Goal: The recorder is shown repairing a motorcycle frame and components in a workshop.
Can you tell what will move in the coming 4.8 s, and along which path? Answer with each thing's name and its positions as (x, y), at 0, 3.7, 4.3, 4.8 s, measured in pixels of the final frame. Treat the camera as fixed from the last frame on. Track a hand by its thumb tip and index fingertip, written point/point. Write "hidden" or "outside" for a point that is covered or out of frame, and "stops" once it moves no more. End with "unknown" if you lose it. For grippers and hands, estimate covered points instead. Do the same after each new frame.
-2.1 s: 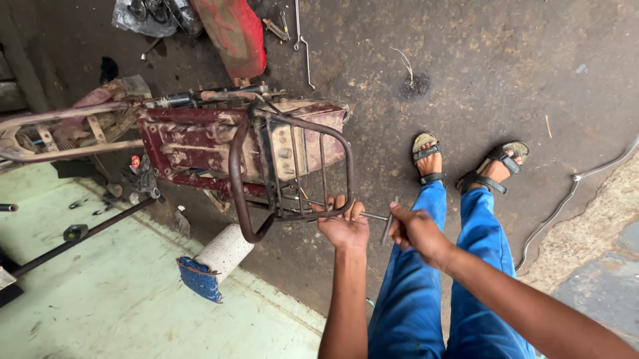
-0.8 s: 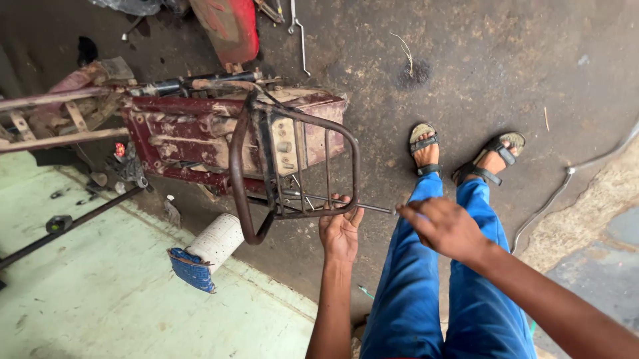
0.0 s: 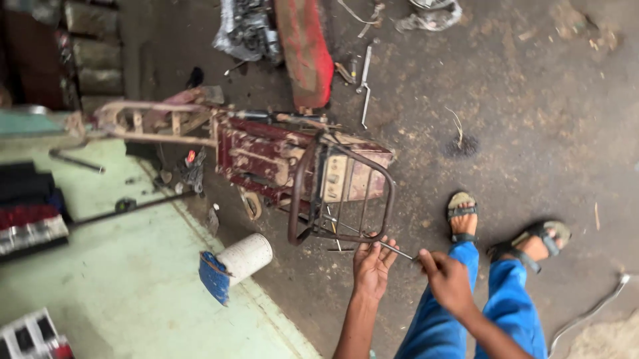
T-handle socket wrench: (381, 243) (369, 214) (370, 211) (374, 202)
left hand: (375, 243)/(374, 234) (353, 213)/(360, 208) (350, 211)/(356, 205) (361, 200)/(368, 195)

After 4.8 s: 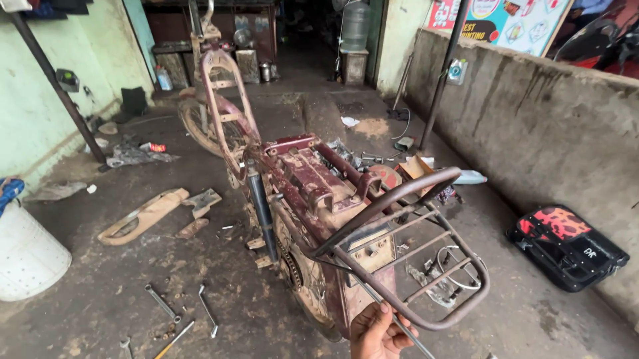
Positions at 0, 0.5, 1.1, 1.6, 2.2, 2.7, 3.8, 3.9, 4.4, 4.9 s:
T-handle socket wrench: (394, 319) (390, 317) (396, 326) (472, 298) (469, 285) (463, 279) (466, 277) (466, 277) (461, 278) (466, 277)
left hand: (383, 303)/(396, 306) (381, 306)/(393, 307) (388, 313)/(398, 319) (461, 272)/(469, 280) (458, 272)/(464, 272) (456, 266)/(461, 268) (450, 261)/(460, 264) (451, 260)/(459, 264) (449, 256)/(456, 263) (449, 253)/(457, 259)
right hand: (412, 312)/(404, 307) (406, 311)/(400, 304) (413, 321)/(407, 312) (464, 291)/(469, 285) (468, 279)/(466, 271) (471, 282)/(467, 277) (474, 277)/(471, 270) (472, 280)/(471, 273) (469, 271)/(463, 265) (468, 269)/(464, 265)

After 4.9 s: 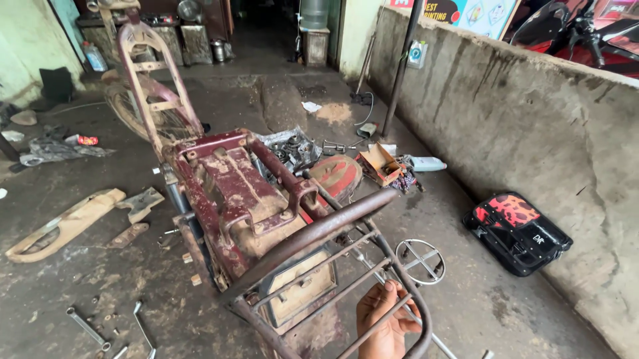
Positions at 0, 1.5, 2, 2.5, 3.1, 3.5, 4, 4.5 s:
T-handle socket wrench: (409, 312) (405, 305) (420, 314) (420, 322) (432, 345) (428, 354) (428, 348) (427, 342)
left hand: (391, 283)/(400, 289) (386, 274)/(397, 280) (386, 268)/(396, 272) (385, 268)/(395, 272) (378, 270)/(388, 275) (379, 268)/(394, 277) stops

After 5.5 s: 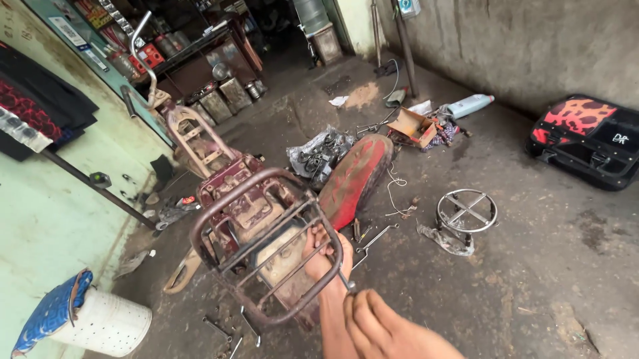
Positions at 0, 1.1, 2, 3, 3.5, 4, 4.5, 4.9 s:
T-handle socket wrench: (334, 267) (343, 267) (331, 273) (341, 285) (337, 292) (345, 286) (411, 309) (446, 321)
left hand: (310, 225)/(312, 233) (311, 222)/(311, 230) (305, 226)/(308, 228) (323, 265)/(329, 258) (323, 266)/(326, 258) (325, 262)/(330, 257) (390, 305)/(403, 304) (460, 278)/(468, 296)
right hand: (376, 331)/(357, 303) (362, 314)/(374, 299) (342, 326)/(348, 302) (355, 306)/(367, 338) (351, 308)/(367, 325) (354, 307)/(366, 320) (418, 353)/(408, 347) outside/(459, 351)

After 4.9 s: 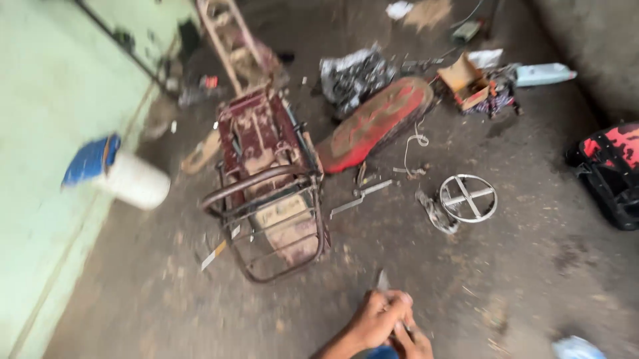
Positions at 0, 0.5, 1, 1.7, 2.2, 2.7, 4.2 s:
T-handle socket wrench: (391, 304) (365, 262) (297, 155) outside outside outside hidden
left hand: (407, 301)/(407, 314) outside (281, 105)/(306, 123) (109, 348)/outside outside outside unknown
right hand: (399, 328)/(397, 314) outside (308, 161)/(308, 168) (196, 156)/(217, 166) (211, 187)/(234, 188) (197, 191)/(230, 190) (434, 88)/(441, 96)

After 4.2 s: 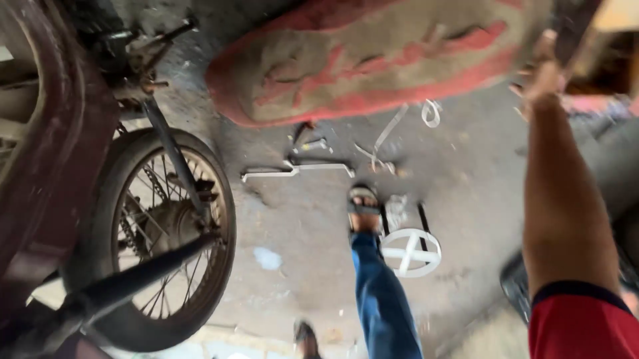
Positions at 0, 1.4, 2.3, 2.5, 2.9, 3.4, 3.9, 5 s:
T-handle socket wrench: hidden hidden hidden hidden hidden hidden outside (350, 255)
dusty red motorcycle seat: (384, 58) outside outside (632, 357) (599, 330) (599, 330) (599, 330) hidden
short rusty metal cylinder tool: (301, 132) (301, 132) (301, 132) (301, 132) (301, 132) (301, 132) (301, 132) (237, 265)
right hand: (547, 40)/(540, 49) outside outside outside unknown

